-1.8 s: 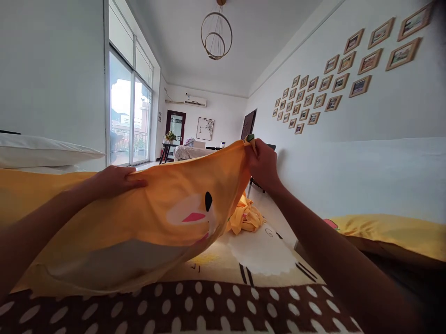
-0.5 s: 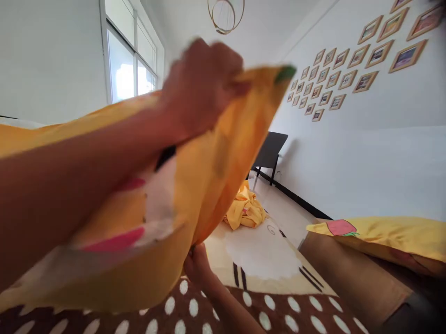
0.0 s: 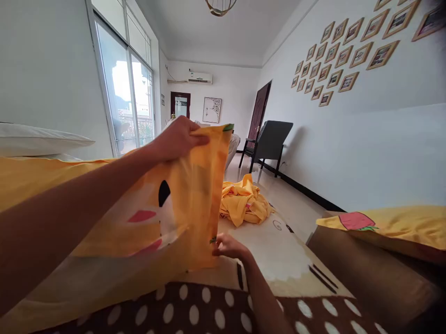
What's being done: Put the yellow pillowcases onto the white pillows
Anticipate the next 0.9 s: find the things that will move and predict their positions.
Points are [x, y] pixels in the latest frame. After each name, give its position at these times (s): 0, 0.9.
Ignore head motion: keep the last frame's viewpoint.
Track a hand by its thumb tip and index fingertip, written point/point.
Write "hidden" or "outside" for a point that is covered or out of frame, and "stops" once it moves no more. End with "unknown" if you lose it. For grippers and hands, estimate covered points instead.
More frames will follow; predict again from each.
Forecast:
yellow cartoon pillowcase: [118, 227] [130, 247]
left hand: [210, 141]/[190, 143] [247, 166]/[233, 167]
right hand: [209, 255]/[207, 247] [206, 235]/[204, 227]

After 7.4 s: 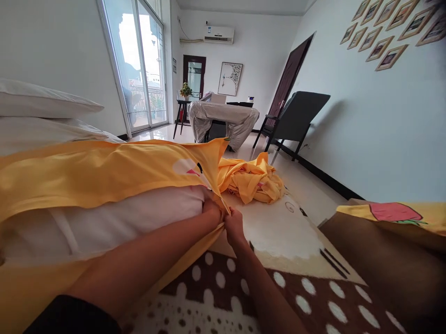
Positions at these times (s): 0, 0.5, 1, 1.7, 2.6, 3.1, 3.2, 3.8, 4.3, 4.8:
yellow cartoon pillowcase: [111, 181] [114, 184] [114, 186] [129, 184] [137, 183] [138, 183] stops
white pillow: hidden [111, 218] [114, 226] [115, 219] [126, 209] [127, 210] [127, 210] [128, 206] [134, 203] [139, 204]
right hand: [224, 215]/[218, 211] [220, 217]/[220, 210] [224, 220]/[220, 217] [213, 215]/[215, 213] [214, 206]/[216, 205] [217, 210]/[217, 206] [217, 209]/[217, 206] [215, 205]/[216, 204] [215, 210]/[215, 205] [216, 206]/[213, 203]

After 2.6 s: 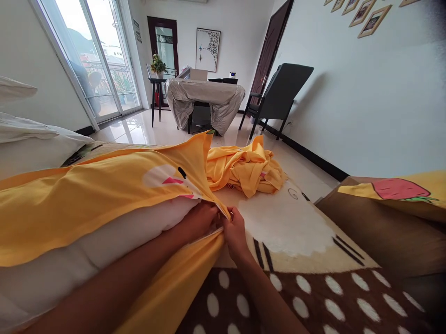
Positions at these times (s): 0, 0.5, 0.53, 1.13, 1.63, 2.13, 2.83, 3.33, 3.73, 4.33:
white pillow: [98, 246] [99, 247] [100, 247] [98, 247] [108, 237] [117, 235] stops
left hand: [214, 218]/[221, 216] [217, 223]/[220, 222] [217, 223]/[220, 222] [214, 226]/[223, 227] [217, 222]/[221, 228] [217, 216]/[225, 217] [215, 217]/[223, 220] [219, 220]/[229, 221] [213, 214]/[221, 212] [216, 217]/[220, 220]

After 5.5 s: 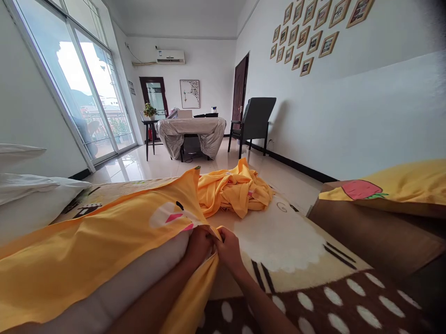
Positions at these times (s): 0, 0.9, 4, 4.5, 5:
yellow cartoon pillowcase: [111, 243] [117, 246] [167, 250] [158, 273] [144, 306]
white pillow: [129, 280] [128, 278] [151, 213] [150, 224] [148, 239]
left hand: [213, 239]/[218, 242] [215, 234]/[211, 239] [91, 182]/[89, 183] unknown

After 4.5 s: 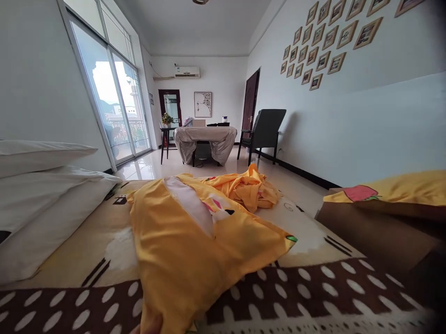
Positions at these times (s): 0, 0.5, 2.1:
yellow cartoon pillowcase: [192, 236] [187, 252] [175, 263]
white pillow: [187, 203] [188, 210] [174, 220]

